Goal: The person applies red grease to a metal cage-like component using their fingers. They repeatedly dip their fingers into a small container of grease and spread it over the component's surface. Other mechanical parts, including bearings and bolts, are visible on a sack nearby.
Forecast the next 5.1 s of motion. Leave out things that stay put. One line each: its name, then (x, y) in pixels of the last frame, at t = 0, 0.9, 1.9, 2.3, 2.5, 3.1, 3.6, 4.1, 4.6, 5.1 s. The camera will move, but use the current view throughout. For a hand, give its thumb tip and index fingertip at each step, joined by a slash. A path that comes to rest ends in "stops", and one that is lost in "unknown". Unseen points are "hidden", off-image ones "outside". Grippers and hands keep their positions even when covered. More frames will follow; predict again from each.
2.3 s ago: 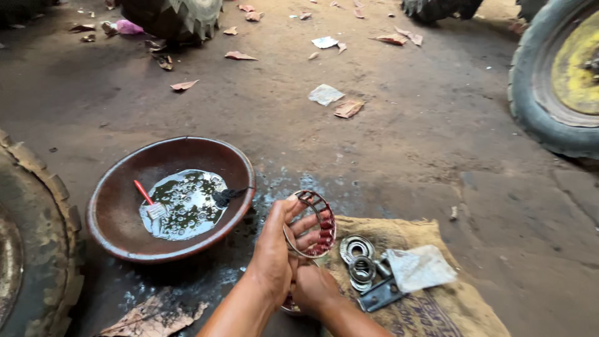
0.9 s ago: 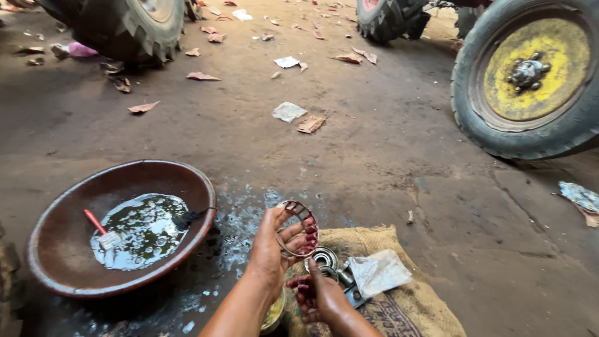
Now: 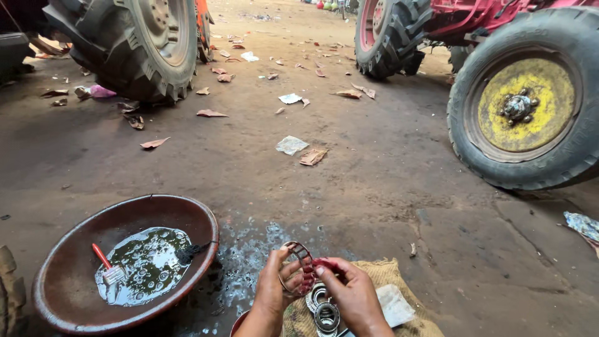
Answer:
metal bearing cage ring: (296, 269) (304, 267) (304, 262) (308, 260) (308, 258) (305, 266) (305, 265) (296, 259) (296, 264) (296, 265)
left hand: (280, 249)/(294, 248) (290, 251)/(301, 252) (295, 253)/(303, 252) (301, 257)/(308, 254) (305, 260)/(312, 262) (308, 263)/(310, 251) (305, 260)/(307, 250) (290, 250)/(297, 239) stops
right hand: (321, 270)/(316, 265) (307, 298)/(301, 287) (314, 288)/(311, 273) (296, 291)/(303, 286) (297, 293)/(311, 285) (297, 294)/(306, 291) (296, 293)/(304, 287) (293, 291)/(292, 290) (296, 297)/(296, 287) (297, 297)/(290, 292)

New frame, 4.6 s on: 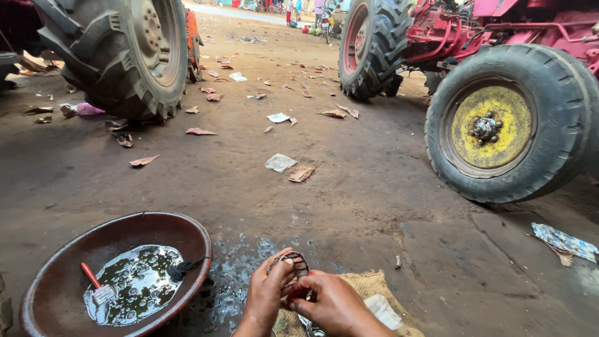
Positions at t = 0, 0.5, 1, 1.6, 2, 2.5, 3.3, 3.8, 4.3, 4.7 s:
left hand: (286, 262)/(290, 249) (285, 263)/(291, 253) (290, 263)/(295, 247) (282, 260)/(288, 248) (276, 259)/(282, 247) (289, 271)/(294, 257) (290, 265)/(296, 250) (279, 263)/(283, 248) (282, 267)/(286, 252) (277, 271)/(281, 256)
right hand: (292, 306)/(292, 297) (293, 305)/(286, 301) (315, 308)/(302, 270) (290, 328)/(284, 292) (296, 310)/(286, 296) outside outside outside (333, 331)/outside outside

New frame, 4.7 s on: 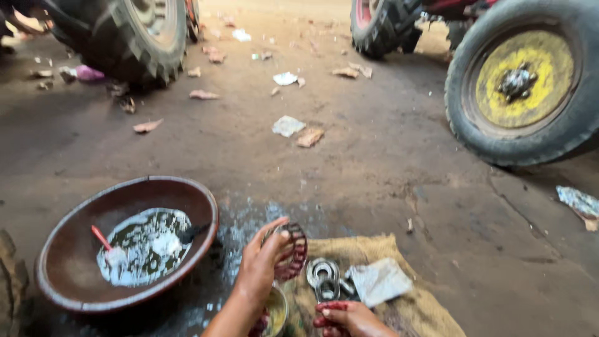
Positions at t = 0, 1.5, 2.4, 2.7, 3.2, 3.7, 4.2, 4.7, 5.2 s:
metal bearing cage ring: (286, 251) (312, 242) (300, 241) (298, 238) (294, 234) (275, 233) (262, 237) (262, 233) (289, 227)
left hand: (280, 237)/(284, 222) (301, 230)/(310, 217) (287, 226)/(296, 219) (284, 222)/(297, 207) (280, 217)/(292, 203) (259, 215)/(272, 200) (247, 218)/(259, 205) (244, 215)/(259, 199) (274, 207)/(284, 196)
right hand: (324, 315)/(317, 311) (308, 271)/(301, 266) (368, 306)/(371, 304) outside outside (279, 306)/(281, 307) (257, 335)/(260, 333) (278, 315)/(272, 313) (298, 289)/(308, 300)

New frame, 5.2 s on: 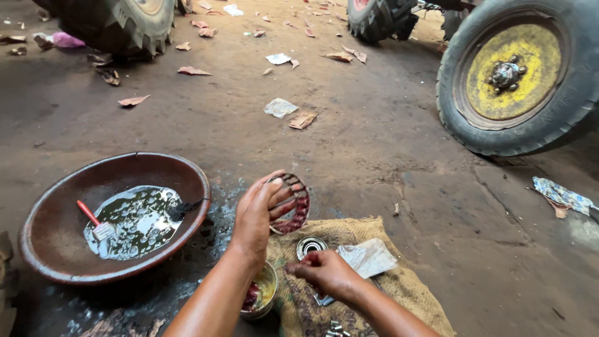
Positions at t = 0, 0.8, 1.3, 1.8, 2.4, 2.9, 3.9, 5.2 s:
metal bearing cage ring: (286, 203) (299, 197) (284, 203) (282, 203) (287, 216) (298, 221) (293, 214) (291, 230)
small steel bearing roller: hidden (323, 204) (313, 213) (310, 200) (313, 219) hidden hidden hidden
left hand: (273, 183)/(283, 172) (289, 176)/(290, 170) (278, 182)/(280, 177) (277, 186)/(279, 180) (280, 199)/(287, 194) (293, 204)/(296, 199) (289, 196)/(291, 193) (287, 211)/(291, 207)
right hand: (291, 266)/(300, 277) (327, 202)/(323, 215) (315, 211)/(313, 207) (315, 199)/(313, 205) (316, 218)/(312, 214) (314, 218)/(314, 216) (306, 212)/(314, 207) (314, 220)/(314, 223)

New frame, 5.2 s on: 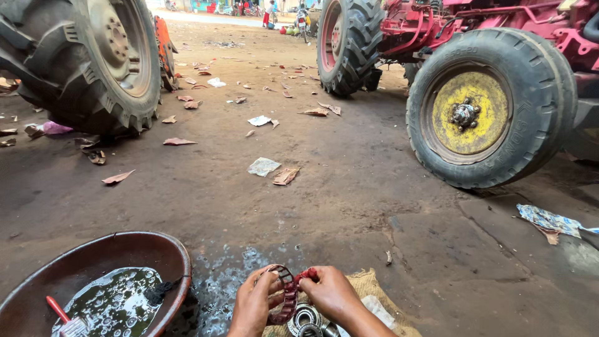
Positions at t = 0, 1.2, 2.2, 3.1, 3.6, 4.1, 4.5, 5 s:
metal bearing cage ring: (278, 294) (272, 287) (258, 291) (255, 294) (262, 287) (246, 296) (227, 297) (223, 302)
left hand: (271, 275)/(276, 268) (263, 269)/(267, 262) (247, 274)/(256, 265) (247, 272)/(253, 266) (253, 269)/(260, 262) (236, 274)/(243, 266) (212, 277)/(223, 266) (209, 280)/(221, 269)
right hand: (298, 281)/(299, 285) (321, 286)/(320, 286) outside outside outside outside outside outside

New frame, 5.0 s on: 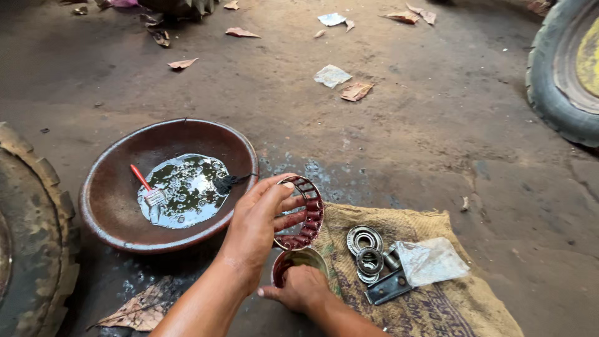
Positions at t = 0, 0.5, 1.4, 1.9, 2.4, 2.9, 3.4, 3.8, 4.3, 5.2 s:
metal bearing cage ring: (297, 213) (315, 212) (348, 207) (347, 205) (349, 210) (354, 219) (355, 222) (359, 223) (353, 220) (352, 198)
left hand: (287, 185)/(296, 178) (307, 186)/(314, 180) (339, 184)/(345, 178) (340, 182)/(346, 176) (349, 189)/(351, 182) (352, 197)/(354, 191) (355, 200)/(357, 194) (355, 201)/(360, 197) (351, 190)/(358, 193) (330, 163)/(358, 176)
right hand: (264, 289)/(287, 284) (328, 259)/(319, 259) (394, 215)/(383, 205) (383, 212)/(372, 201) (378, 208)/(373, 200) (376, 211)/(384, 201) (375, 216)/(373, 213) (368, 216)/(367, 220) (364, 222)/(356, 225) (375, 198)/(364, 221)

